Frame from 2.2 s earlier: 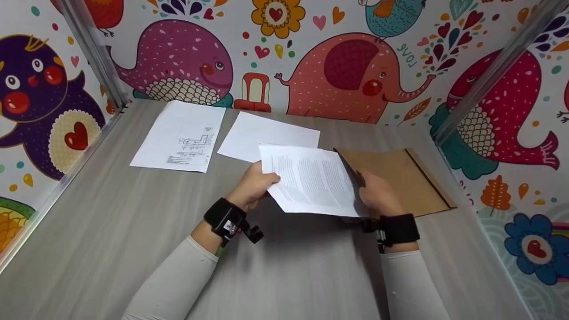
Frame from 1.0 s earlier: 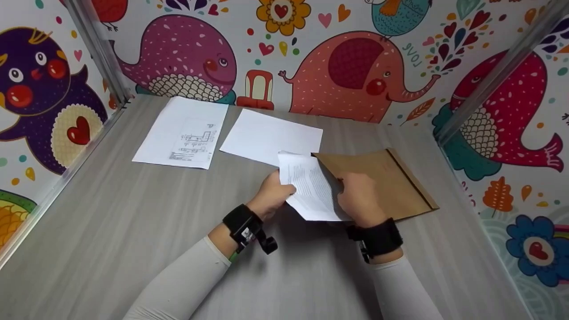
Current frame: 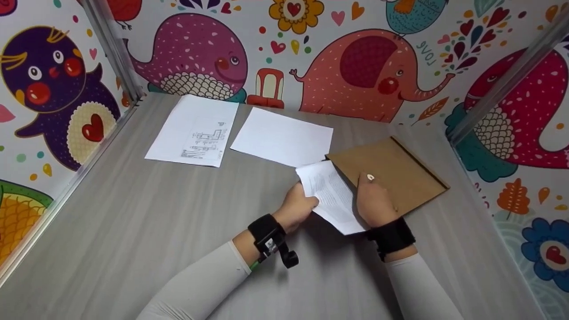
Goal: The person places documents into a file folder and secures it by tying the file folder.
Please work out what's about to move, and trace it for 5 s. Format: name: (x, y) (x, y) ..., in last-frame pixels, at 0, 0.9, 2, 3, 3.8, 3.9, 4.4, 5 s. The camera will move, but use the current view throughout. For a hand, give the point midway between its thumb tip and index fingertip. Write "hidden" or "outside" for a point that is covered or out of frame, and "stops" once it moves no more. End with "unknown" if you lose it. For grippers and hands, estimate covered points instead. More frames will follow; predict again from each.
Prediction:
white document with printed text: (332, 197) (330, 190) (361, 188) hidden hidden hidden hidden hidden
brown string-tie file folder: (388, 179) (368, 179) (405, 185) (414, 185) stops
left hand: (319, 195) (325, 189) (302, 175) (264, 162) (268, 163) (267, 163) (263, 166) (252, 148)
right hand: (364, 186) (351, 184) (379, 190) (330, 169) (321, 164) (322, 164) (321, 170) (329, 164)

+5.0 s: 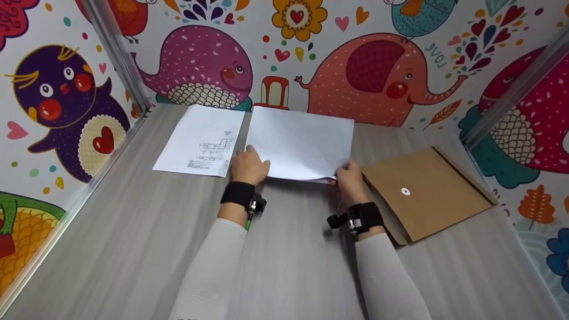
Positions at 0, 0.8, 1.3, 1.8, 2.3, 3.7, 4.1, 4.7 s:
stapled white document with technical drawing: (298, 145) (305, 143) (317, 134) (329, 149) (372, 163) (372, 147) (320, 176) (311, 183)
left hand: (258, 157) (251, 123) (257, 113) (266, 124) (277, 128) (301, 137) (275, 160) (273, 169)
right hand: (336, 173) (349, 163) (366, 147) (376, 152) (426, 157) (450, 134) (411, 168) (389, 201)

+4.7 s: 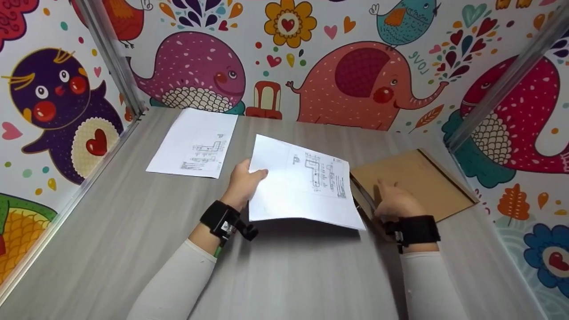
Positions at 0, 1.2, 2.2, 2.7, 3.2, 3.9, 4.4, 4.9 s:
stapled white document with technical drawing: (302, 183) (308, 180) (308, 186) (304, 181) (308, 183) (315, 184) (324, 193) (337, 192)
brown string-tie file folder: (412, 191) (408, 185) (398, 184) (398, 184) (396, 185) stops
left hand: (265, 169) (264, 165) (266, 166) (261, 165) (259, 168) (274, 169) (291, 181) (307, 181)
right hand: (377, 200) (377, 188) (369, 187) stops

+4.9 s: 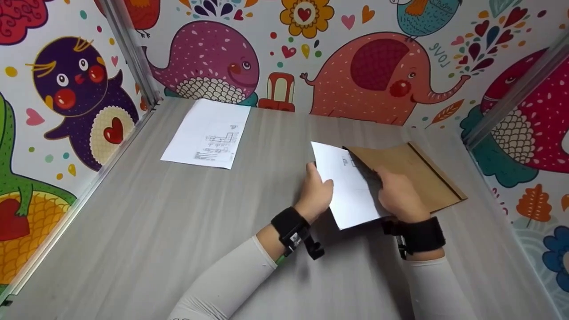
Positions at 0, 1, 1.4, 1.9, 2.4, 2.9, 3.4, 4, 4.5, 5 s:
stapled white document with technical drawing: (349, 186) (347, 189) (343, 191) (327, 191) (325, 195) (337, 197) hidden hidden hidden hidden
brown string-tie file folder: (406, 180) (393, 181) (387, 184) (371, 187) (366, 192) (378, 186) (375, 189) stops
left hand: (319, 174) (335, 188) (333, 198) (326, 203) (326, 210) (320, 191) (308, 166) (312, 168) (251, 151) (201, 150)
right hand: (379, 183) (369, 179) (359, 182) (340, 189) (329, 195) (350, 190) (340, 197) (315, 202) (279, 194) (256, 174)

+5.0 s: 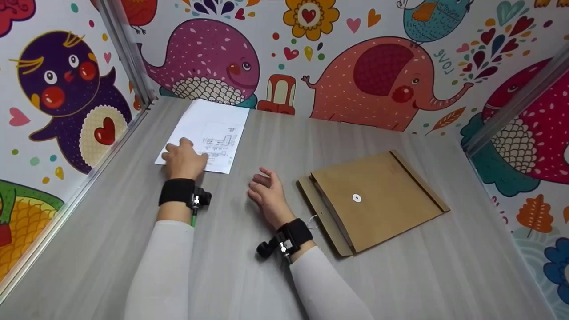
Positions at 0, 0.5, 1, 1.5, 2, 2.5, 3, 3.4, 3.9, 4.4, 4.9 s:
creased white document with technical drawing: (206, 136) (212, 135) (207, 138) (214, 100) (291, 116) (334, 170) (337, 184) (312, 228) (287, 246) (286, 175) (291, 170)
left hand: (198, 153) (185, 154) (185, 162) (195, 127) (247, 135) (283, 164) (274, 149) (297, 163) (294, 182) (244, 130) (234, 128)
right hand: (255, 180) (234, 174) (234, 175) (251, 168) (359, 149) (389, 151) (387, 153) (340, 177) (317, 192) (352, 165) (345, 174)

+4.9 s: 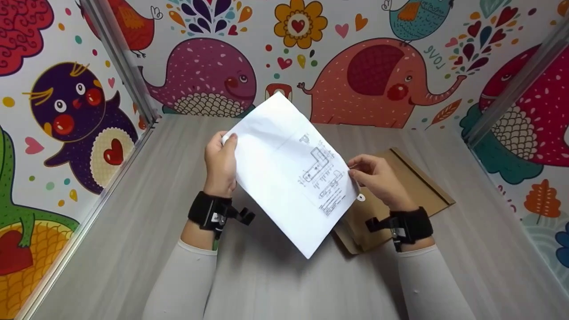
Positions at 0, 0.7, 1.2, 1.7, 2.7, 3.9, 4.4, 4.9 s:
creased white document with technical drawing: (292, 174) (307, 183) (305, 187) (305, 185) (268, 178) (285, 203) (288, 195) (286, 192)
brown string-tie file folder: (382, 198) (382, 198) (382, 198) (382, 198) (390, 195) (391, 189) stops
left hand: (235, 139) (249, 152) (262, 157) (265, 166) (228, 182) (242, 202) (248, 200) (246, 196)
right hand: (346, 174) (351, 177) (350, 178) (351, 173) (339, 201) (348, 188) (344, 187) (343, 191)

